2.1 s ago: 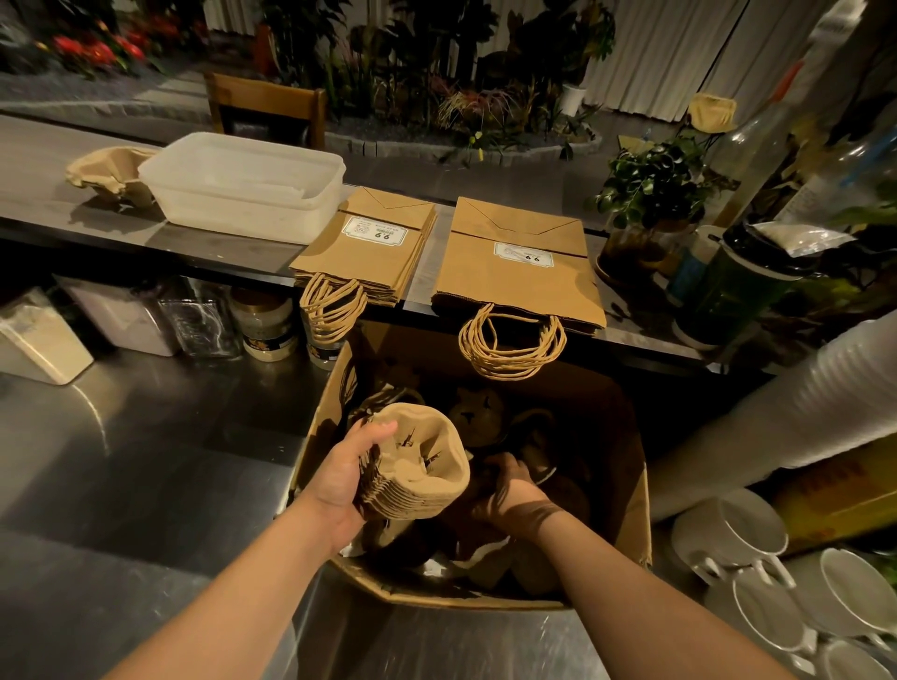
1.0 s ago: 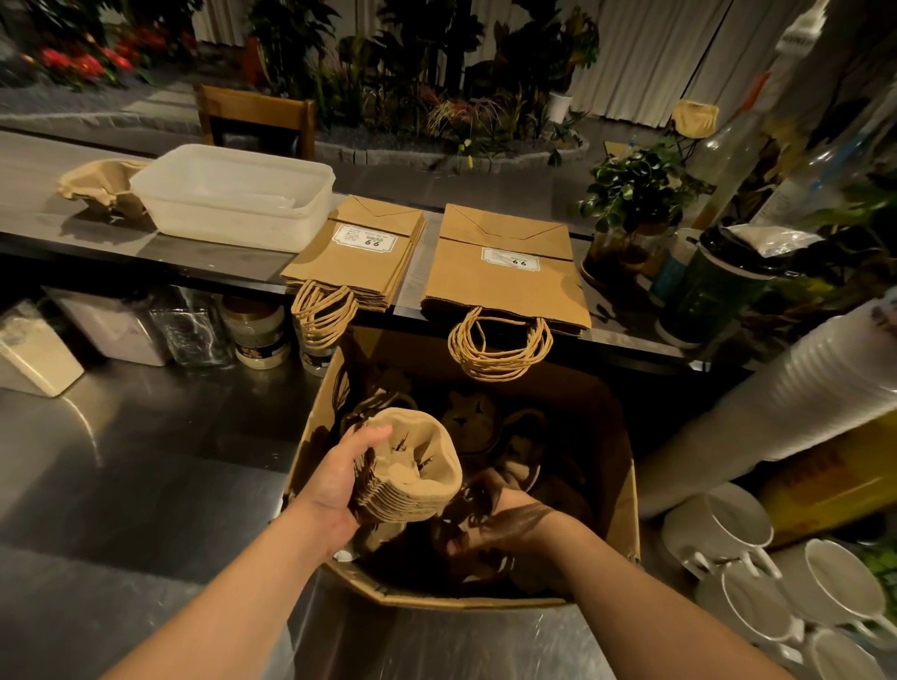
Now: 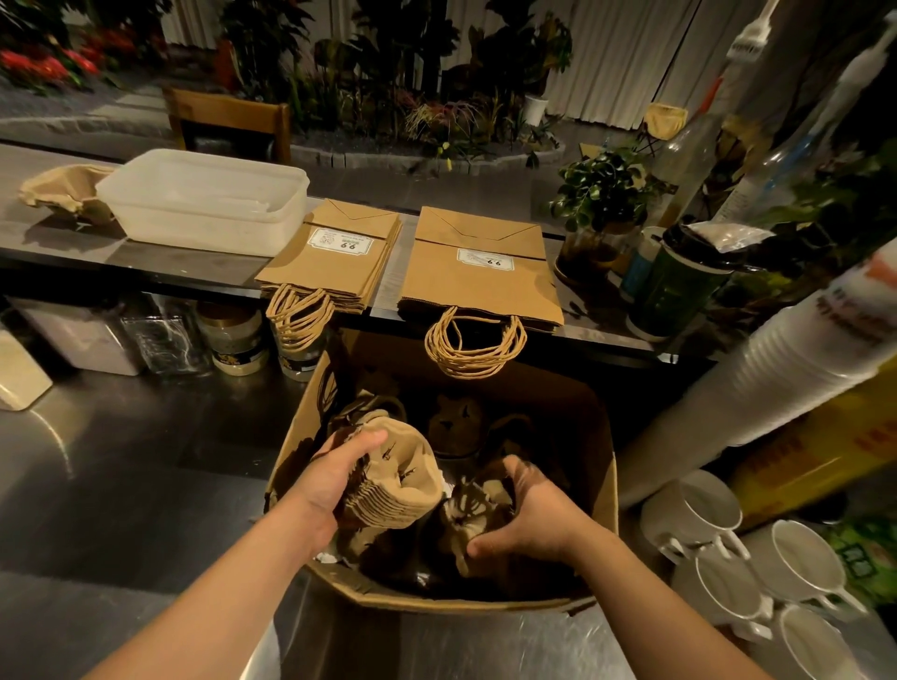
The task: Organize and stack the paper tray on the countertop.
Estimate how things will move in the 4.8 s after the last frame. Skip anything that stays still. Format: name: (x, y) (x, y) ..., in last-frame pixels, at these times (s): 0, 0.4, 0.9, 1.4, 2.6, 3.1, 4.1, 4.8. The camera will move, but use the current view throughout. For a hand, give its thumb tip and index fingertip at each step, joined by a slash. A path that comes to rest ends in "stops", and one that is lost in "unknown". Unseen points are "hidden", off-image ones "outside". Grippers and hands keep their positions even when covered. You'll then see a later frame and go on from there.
stack of pulp cup trays: (394, 474) (394, 487) (390, 485) (393, 485) (408, 468) (415, 477) stops
brown pulp cup tray: (476, 515) (475, 457) (446, 464) (455, 456) (430, 435) hidden hidden hidden
brown pulp cup tray: hidden hidden hidden hidden hidden (514, 438) (516, 445) (504, 454)
left hand: (388, 433)/(382, 424) (414, 441)/(399, 429) (402, 443)/(398, 429) (405, 456)/(394, 424) (420, 445)/(417, 414) (415, 454)/(404, 416) (402, 447)/(397, 416) (404, 441)/(398, 423)
right hand: (464, 552)/(495, 459) (455, 494)/(513, 411) (428, 504)/(461, 409) (475, 468)/(481, 415) (412, 453)/(413, 428) (466, 479)/(466, 461) (513, 463)/(529, 446) (526, 497)/(527, 491)

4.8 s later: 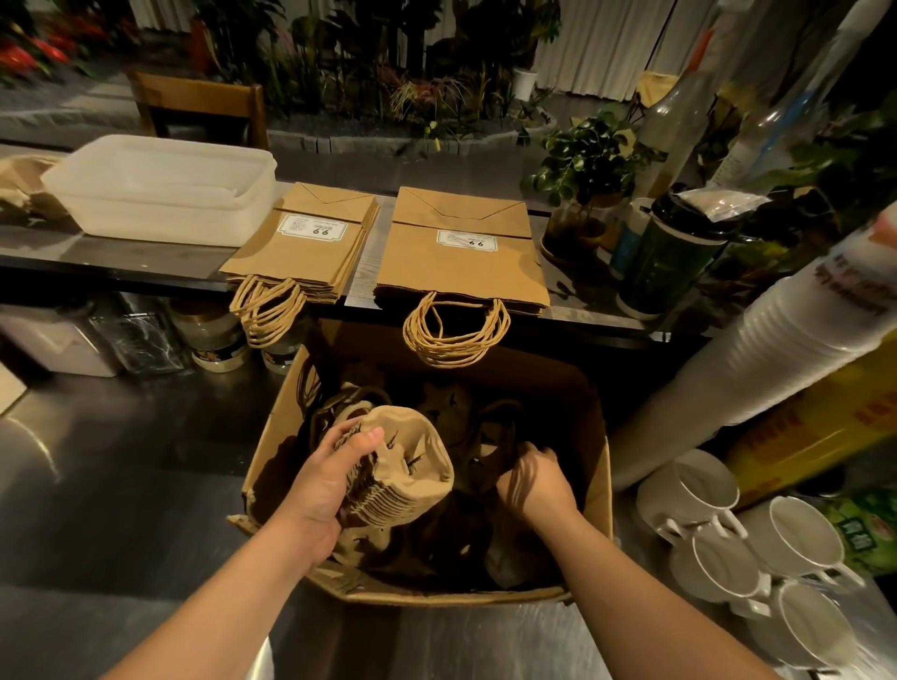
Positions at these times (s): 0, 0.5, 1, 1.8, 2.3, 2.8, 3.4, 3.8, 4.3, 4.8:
stack of pulp cup trays: (397, 465) (393, 489) (396, 507) (393, 485) (368, 483) (341, 478) (225, 440) (211, 437) (213, 439) (220, 442)
brown pulp cup tray: (493, 442) (475, 434) (429, 458) (411, 463) hidden hidden hidden hidden hidden hidden
brown pulp cup tray: hidden (515, 476) (496, 430) (501, 419) (406, 447) (357, 438) hidden hidden hidden hidden
left hand: (382, 436)/(379, 416) (398, 433)/(381, 434) (379, 427)/(411, 476) (380, 435)/(395, 467) (372, 419)/(385, 429) (337, 435)/(353, 421) (161, 399)/(224, 391) (143, 399)/(218, 382) (141, 406)/(233, 387) (160, 403)/(239, 395)
right hand: (517, 485)/(518, 478) (499, 473)/(496, 454) (478, 485)/(475, 456) (495, 453)/(511, 397) (392, 505)/(373, 447) (371, 448)/(377, 398) (410, 438)/(426, 446) (372, 468)/(410, 454) (363, 452)/(388, 453) (380, 468)/(386, 473)

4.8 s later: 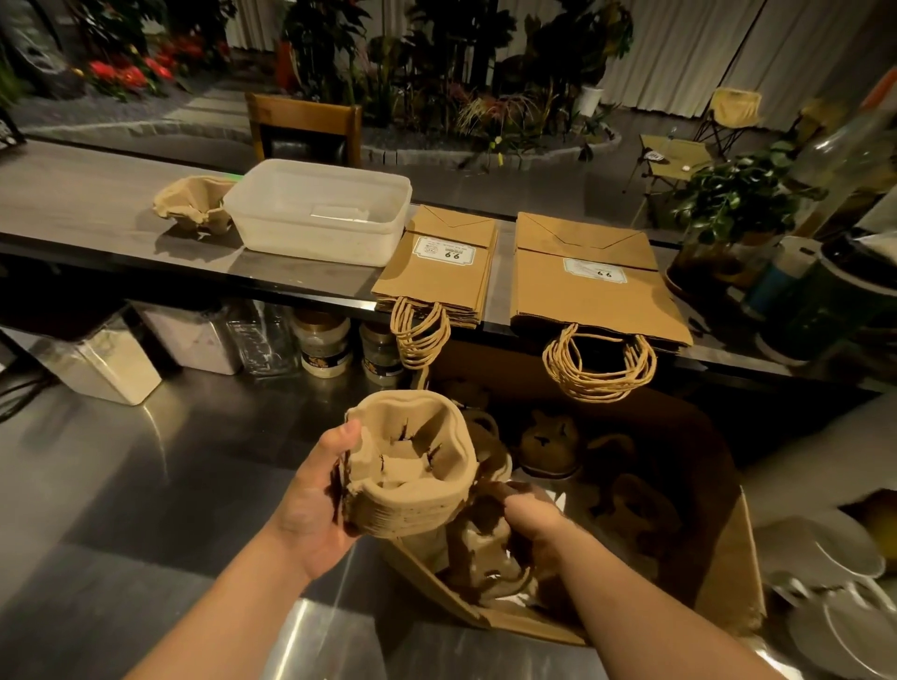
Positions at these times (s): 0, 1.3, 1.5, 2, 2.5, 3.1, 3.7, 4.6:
stack of pulp cup trays: (406, 464) (460, 476) (464, 476) (484, 485) (490, 512) (461, 490) (379, 444) (376, 437)
brown pulp cup tray: (486, 552) (572, 590) (572, 607) (650, 502) (537, 457) (474, 453) hidden hidden
brown pulp cup tray: (486, 456) (516, 432) (510, 433) (509, 445) hidden hidden hidden hidden
left hand: (372, 425)/(409, 416) (473, 453)/(441, 409) (475, 446)/(442, 413) (460, 439)/(478, 443) (456, 428)/(501, 466) (446, 421)/(475, 431) (334, 417)/(394, 396) (326, 405)/(377, 396)
right hand: (496, 492)/(499, 497) (547, 471)/(528, 487) (538, 460)/(528, 508) (700, 368)/(684, 423) (585, 427)/(571, 435) (477, 470)/(461, 486) (536, 413)/(522, 421) (481, 444)/(462, 413)

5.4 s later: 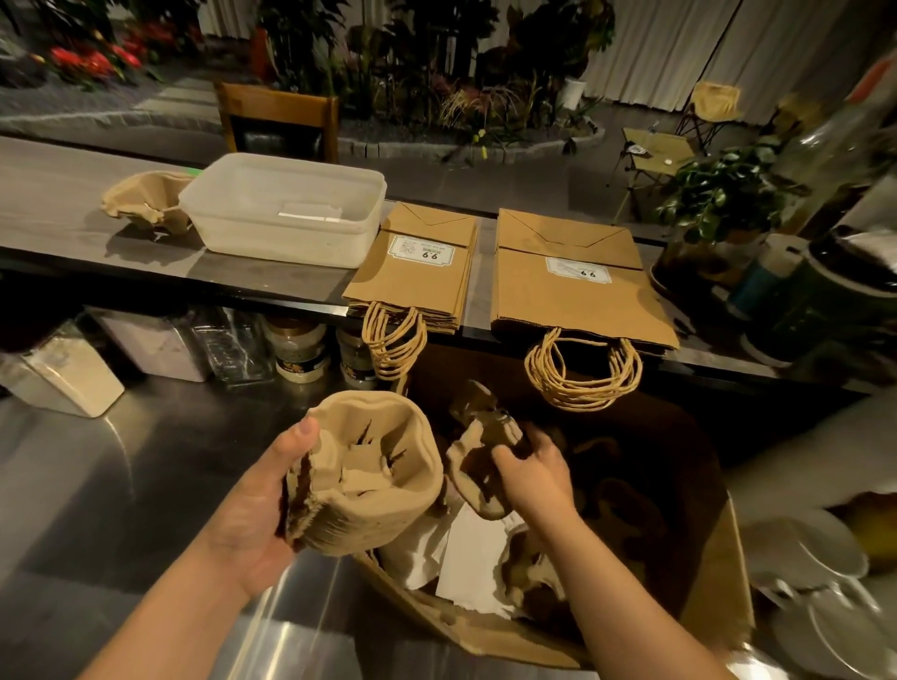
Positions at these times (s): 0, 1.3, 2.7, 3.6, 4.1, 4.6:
stack of pulp cup trays: (364, 472) (476, 590) (450, 509) (430, 499) (455, 512) (459, 534)
brown pulp cup tray: (481, 465) (504, 515) hidden hidden hidden hidden
brown pulp cup tray: (479, 409) (529, 382) (469, 480) hidden hidden hidden
brown pulp cup tray: hidden hidden hidden (535, 453) (553, 470) (606, 486)
left hand: (331, 440)/(374, 415) (457, 550)/(474, 495) (420, 489)/(422, 425) (364, 468)/(414, 469) (409, 452)/(448, 454) (413, 457)/(463, 491)
right hand: (497, 445)/(528, 422) (547, 477)/(566, 394) (490, 529)/(476, 528) (557, 479)/(546, 484) (561, 504)/(555, 477) (594, 548)/(605, 515)

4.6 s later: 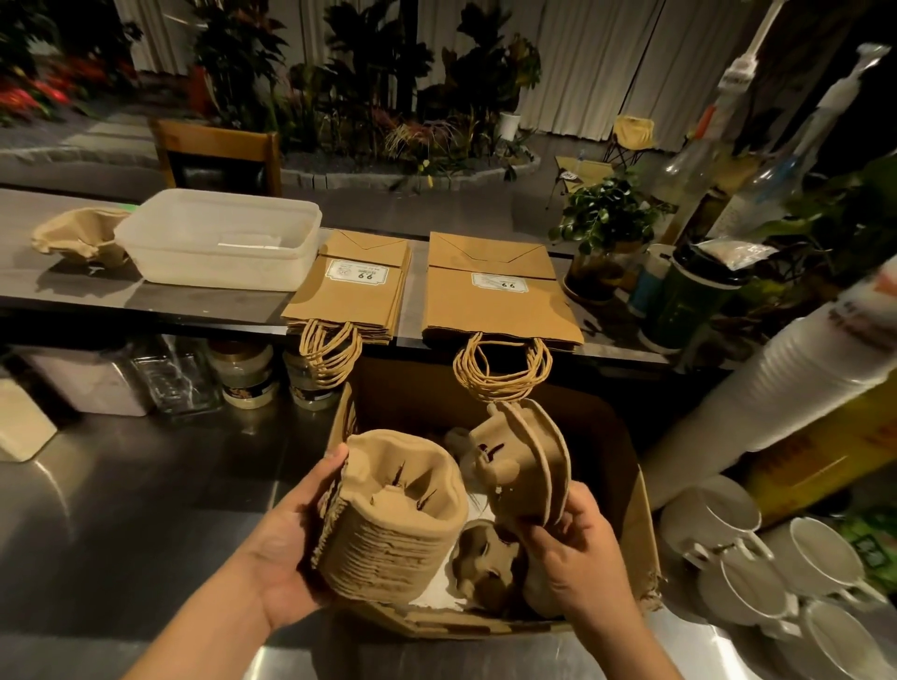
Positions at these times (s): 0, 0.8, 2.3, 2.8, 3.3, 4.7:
stack of pulp cup trays: (391, 516) (418, 544) (287, 460) (281, 463) (275, 466) (283, 459)
brown pulp cup tray: (521, 463) (446, 487) hidden hidden hidden hidden
brown pulp cup tray: hidden hidden (417, 463) (404, 460) (401, 473) (399, 484)
left hand: (344, 449)/(396, 479) (378, 482)/(410, 523) (235, 434)/(323, 420) unknown
right hand: (514, 519)/(521, 487) (469, 502)/(470, 479) (432, 488)/(430, 474) (424, 464)/(426, 474) (411, 463)/(411, 453) (411, 477)/(410, 468)

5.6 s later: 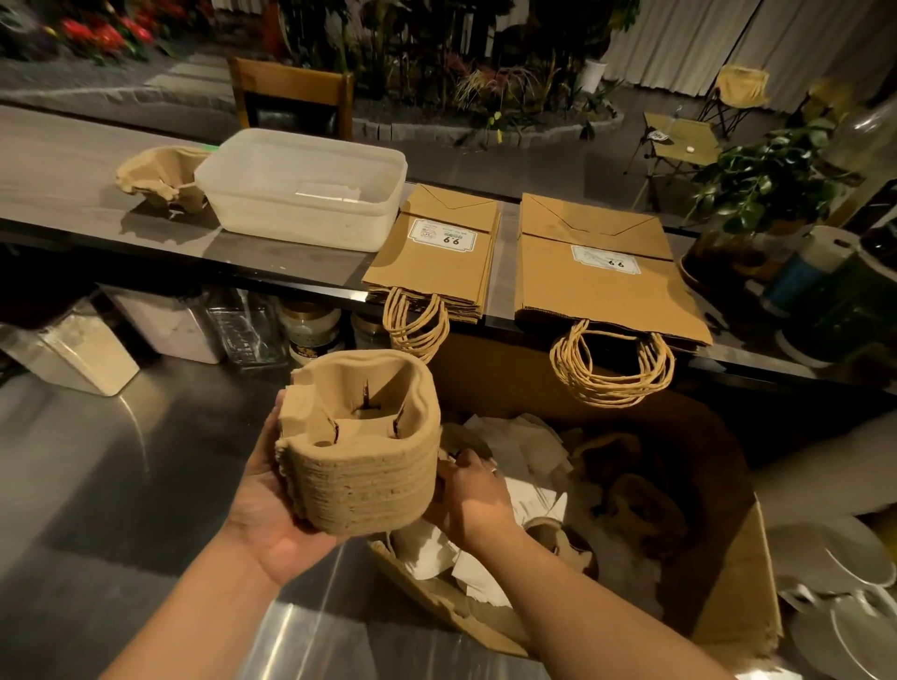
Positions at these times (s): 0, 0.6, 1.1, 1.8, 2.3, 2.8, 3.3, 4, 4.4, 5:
stack of pulp cup trays: (360, 443) (355, 450) (360, 451) (433, 504) (506, 554) (520, 545) (517, 510) (521, 508) (534, 516) (572, 564)
brown pulp cup tray: (448, 477) (444, 463) (455, 455) (576, 507) (551, 526) (541, 508) hidden hidden hidden hidden
brown pulp cup tray: (646, 515) (646, 515) (646, 515) (646, 515) (646, 515) (646, 515) (647, 505) (642, 500) (682, 495) (689, 484)
brown pulp cup tray: (605, 457) (605, 457) (605, 457) (605, 457) (605, 457) (605, 457) (605, 457) (648, 464) (733, 456) (795, 423)
left hand: (291, 393)/(383, 390) (270, 437)/(366, 402) (273, 443)/(366, 404) (378, 431)/(432, 450) (483, 478)/(497, 491) (495, 470)/(503, 486) (486, 454)/(502, 465) (471, 447)/(508, 457) (506, 445)/(518, 464) (561, 493)/(590, 567)
right hand: (428, 503)/(436, 472) (412, 492)/(418, 473) (473, 467)/(464, 436) (591, 516)/(608, 525) (595, 510)/(584, 509) (560, 510)/(561, 440) (643, 499)/(651, 492) (666, 482)/(659, 485) (727, 504)/(729, 499) (768, 530)/(778, 525)

